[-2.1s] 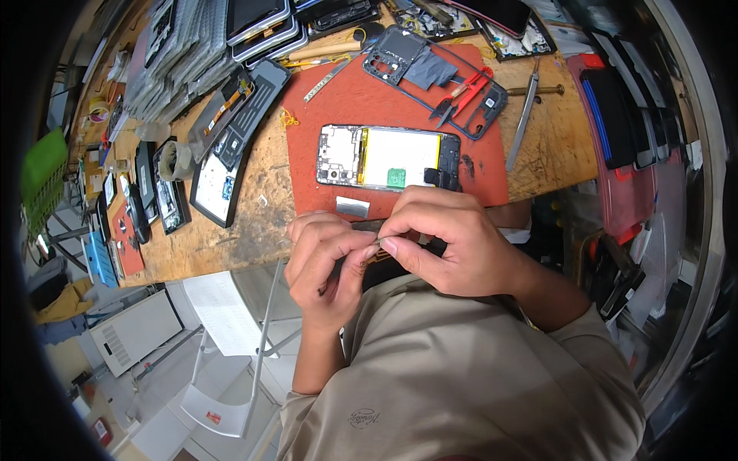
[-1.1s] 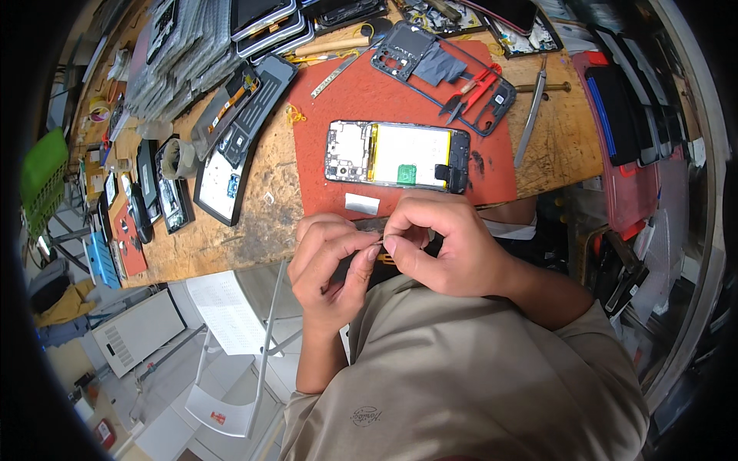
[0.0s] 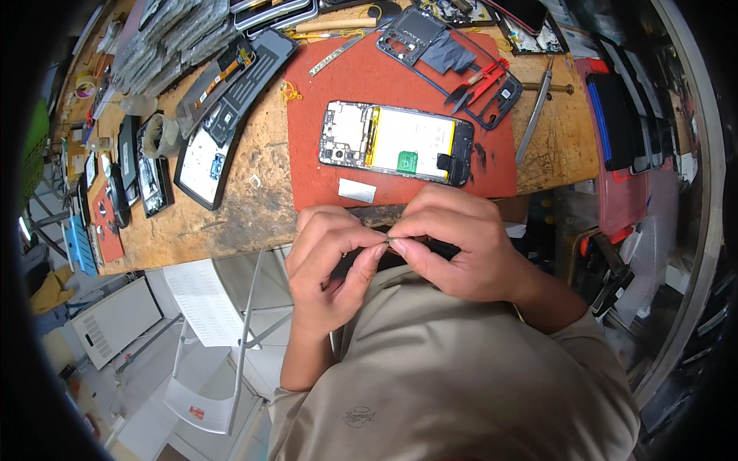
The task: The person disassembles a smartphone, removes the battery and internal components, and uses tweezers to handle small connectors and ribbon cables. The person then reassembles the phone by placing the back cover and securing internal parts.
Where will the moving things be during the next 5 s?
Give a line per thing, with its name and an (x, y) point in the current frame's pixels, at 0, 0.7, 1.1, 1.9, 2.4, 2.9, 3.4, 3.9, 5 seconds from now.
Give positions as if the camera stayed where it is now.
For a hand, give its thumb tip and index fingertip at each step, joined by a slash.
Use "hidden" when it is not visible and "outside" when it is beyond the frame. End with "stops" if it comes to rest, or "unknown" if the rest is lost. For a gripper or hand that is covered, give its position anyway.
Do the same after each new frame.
opened smartphone with exposed battery: (395, 142) (395, 142) (395, 142) (399, 147) (411, 120) (411, 142) (402, 146) (402, 148) (396, 151)
metal tweezers: (535, 112) (535, 112) (554, 112) (585, 113) (558, 191) (560, 124) (471, 41) (475, 42) (492, 60)
small orange flex cable: (389, 241) (348, 195) hidden hidden hidden (308, 98) stops
left hand: (384, 245)/(375, 236) (327, 204)/(320, 197) (301, 128)/(294, 126) (360, 176)/(374, 119) (372, 127)/(368, 110) (387, 152)/(371, 137) stops
right hand: (398, 244)/(398, 231) (447, 166)/(451, 141) (513, 118)/(518, 90) (591, 151)/(603, 132) (539, 192)/(558, 161) (475, 148)/(485, 116) (386, 111)/(407, 104) (389, 118)/(402, 111) (392, 130)/(404, 128)

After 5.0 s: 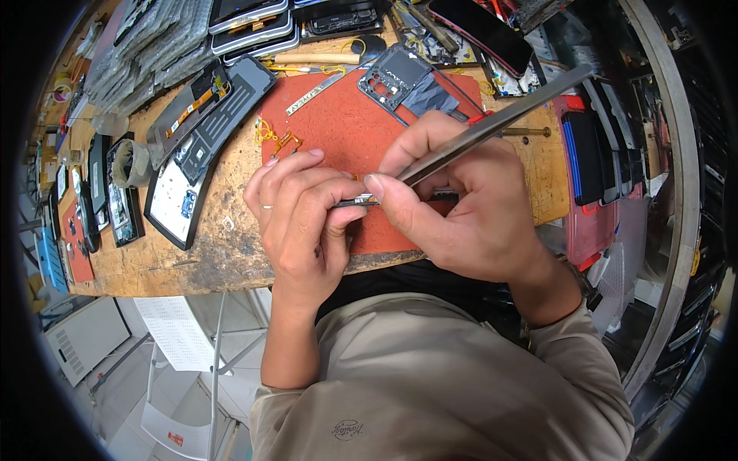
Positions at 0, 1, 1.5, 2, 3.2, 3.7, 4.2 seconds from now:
metal tweezers: (487, 127) (495, 135) (487, 126) (482, 122) (477, 119) (466, 110) (440, 101)
right hand: (375, 187)/(388, 185) (380, 181)/(391, 176) (381, 179)/(391, 171) (380, 177)/(393, 172) (378, 178)/(391, 172) (376, 178)/(385, 167) (370, 167)/(381, 156)

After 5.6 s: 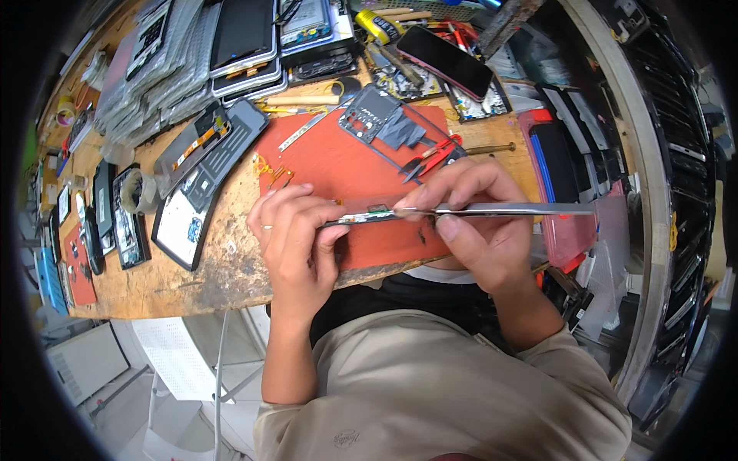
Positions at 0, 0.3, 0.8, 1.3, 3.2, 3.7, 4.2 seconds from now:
opened smartphone with exposed battery: (384, 213) (373, 213) (366, 214) (366, 215) hidden hidden (366, 213)
metal tweezers: (498, 209) (488, 197) (460, 199) stops
right hand: (440, 219)/(452, 202) (429, 208)/(435, 188) (373, 229)/(379, 209) stops

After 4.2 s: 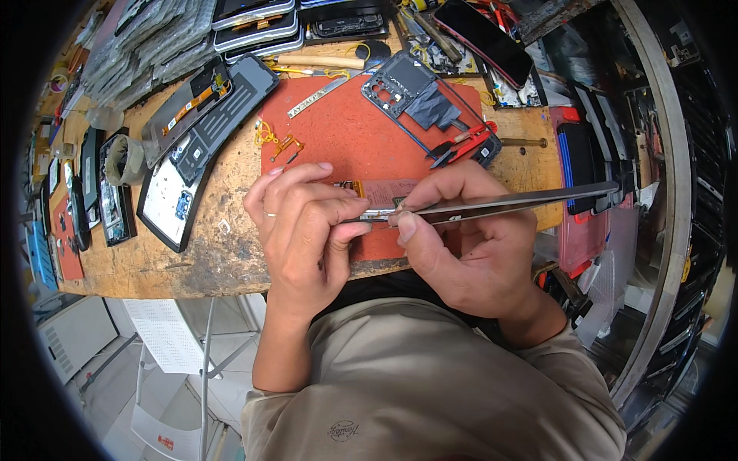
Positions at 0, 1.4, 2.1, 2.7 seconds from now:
metal tweezers: (503, 204) (502, 204) (504, 207) (606, 190)
right hand: (397, 222)/(406, 202) (397, 223)/(403, 206) (401, 220)/(407, 207) (577, 176)/(561, 166)

